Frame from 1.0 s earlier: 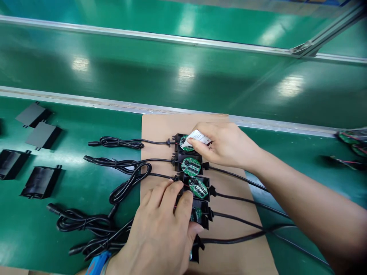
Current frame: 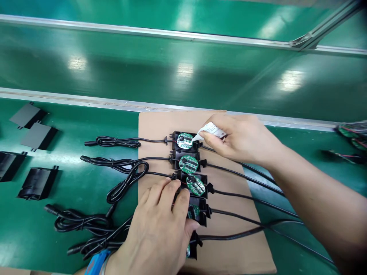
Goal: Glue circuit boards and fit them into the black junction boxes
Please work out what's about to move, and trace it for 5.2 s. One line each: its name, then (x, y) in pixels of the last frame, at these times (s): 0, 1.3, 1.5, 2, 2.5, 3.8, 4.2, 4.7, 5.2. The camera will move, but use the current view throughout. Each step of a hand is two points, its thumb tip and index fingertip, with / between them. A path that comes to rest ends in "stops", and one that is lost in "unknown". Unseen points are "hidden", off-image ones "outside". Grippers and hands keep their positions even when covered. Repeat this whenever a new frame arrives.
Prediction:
white glue tube: (211, 131) (200, 158) (202, 159) (218, 158) (208, 151) (229, 180) (228, 176) (207, 232) (207, 235)
left hand: (191, 216)/(189, 192) (203, 227)/(197, 195) (204, 227)/(198, 196) (203, 229)/(200, 198) (202, 228)/(199, 197) (201, 229)/(200, 204) (200, 230)/(200, 205) (164, 214)/(178, 204) (164, 212)/(176, 204)
right hand: (201, 134)/(206, 134) (191, 160)/(194, 163) (193, 161)/(197, 164) (209, 161)/(213, 163) (201, 154)/(203, 155) (221, 183)/(216, 183) (219, 178)/(216, 177) (208, 234)/(202, 228) (208, 236)/(203, 229)

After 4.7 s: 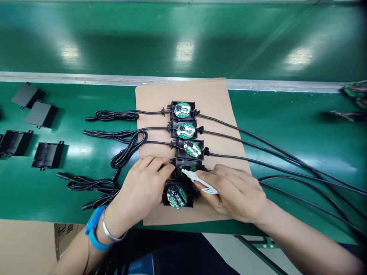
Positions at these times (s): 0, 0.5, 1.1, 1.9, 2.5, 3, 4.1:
white glue tube: (200, 181) (195, 187) (205, 185) (221, 204) (187, 207) (205, 211) (259, 163)
left hand: (163, 175)/(175, 167) (162, 174)/(174, 168) (161, 174)/(174, 166) (177, 201)/(169, 172) (176, 203)/(167, 179) (176, 202)/(169, 181) (171, 206)/(161, 182)
right hand: (200, 184)/(194, 178) (201, 186)/(196, 180) (211, 185)/(206, 184) (219, 191)/(213, 189) (190, 196)/(187, 197) (202, 202)/(199, 201) (249, 150)/(243, 152)

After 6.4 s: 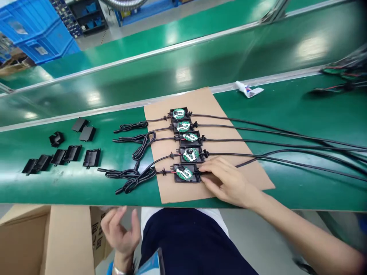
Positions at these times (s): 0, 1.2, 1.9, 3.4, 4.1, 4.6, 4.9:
green circuit board with cables in black box: (185, 173) (194, 168) (186, 172) stops
right hand: (205, 176)/(200, 172) (232, 181)/(206, 175) (212, 181)/(189, 176) (210, 181)/(209, 186) (209, 175)/(209, 180) (211, 168)/(207, 174) (215, 155)/(211, 153)

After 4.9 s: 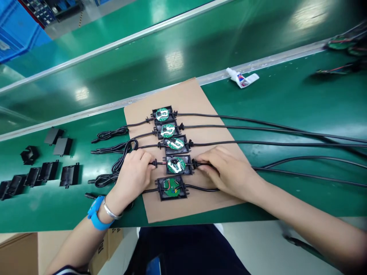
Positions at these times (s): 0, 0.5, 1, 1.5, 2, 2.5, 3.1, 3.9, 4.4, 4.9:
left hand: (149, 164)/(152, 162) (163, 167)/(164, 163) (163, 164)/(165, 161) (163, 163)/(164, 164) (161, 165)/(167, 160) (171, 172)/(181, 169) (177, 173)/(188, 163) (179, 180)/(188, 166) (151, 147)/(152, 149) (159, 152)/(162, 152)
right hand: (204, 165)/(200, 162) (220, 177)/(188, 169) (192, 175)/(181, 167) (191, 174)/(184, 170) (190, 173)/(181, 168) (203, 169)/(207, 177) (197, 164)/(200, 172) (199, 161)/(196, 169) (200, 146)/(196, 145) (203, 155)/(202, 163)

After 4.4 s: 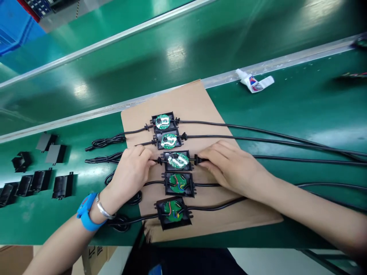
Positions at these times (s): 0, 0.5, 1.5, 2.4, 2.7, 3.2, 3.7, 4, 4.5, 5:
green circuit board with cables in black box: (178, 160) (178, 161) (173, 158) (173, 159) (176, 158) (175, 158) (176, 157) (176, 157) (175, 155) (175, 153)
left hand: (149, 159)/(150, 160) (158, 165)/(161, 165) (156, 156)/(161, 156) (158, 160)/(158, 161) (168, 169)/(174, 167) (167, 170)/(175, 167) (167, 168)/(182, 161) (171, 169)/(183, 161) (165, 169)/(185, 160) (171, 176)/(193, 160)
right hand: (204, 160)/(200, 158) (207, 172)/(206, 179) (188, 167)/(181, 165) (187, 166)/(180, 164) (196, 164)/(193, 164) (195, 167)/(199, 174) (196, 160)/(200, 168) (193, 161)/(195, 168) (194, 154)/(192, 159) (192, 153)/(188, 157)

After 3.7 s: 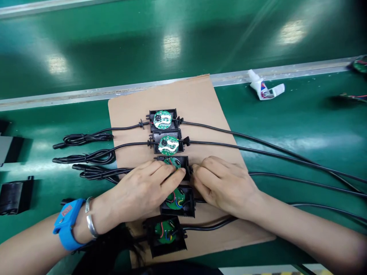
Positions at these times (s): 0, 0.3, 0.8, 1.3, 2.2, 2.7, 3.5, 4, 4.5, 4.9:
green circuit board with cables in black box: (173, 166) (173, 166) (173, 163) (173, 162) (171, 173) (170, 179) stops
green circuit board with cables in black box: (169, 145) (169, 145) (169, 145) (169, 145) (169, 145) (167, 148) (165, 144) (157, 145) stops
left hand: (163, 182)/(182, 173) (169, 183)/(182, 172) (160, 181)/(186, 171) (169, 191)/(196, 173) (150, 172)/(150, 177) (136, 146)/(137, 145) (148, 149)/(144, 155) (139, 150)/(140, 155) (137, 146)/(141, 146) (138, 149)/(138, 156)
right hand: (197, 172)/(200, 181) (194, 173)/(195, 181) (197, 166)/(192, 170) (193, 164)/(187, 167) (150, 193)/(160, 189) (193, 144)/(188, 142) (187, 144)/(179, 144) (175, 150)/(161, 145) (169, 153)/(163, 150) (169, 154)/(165, 151)

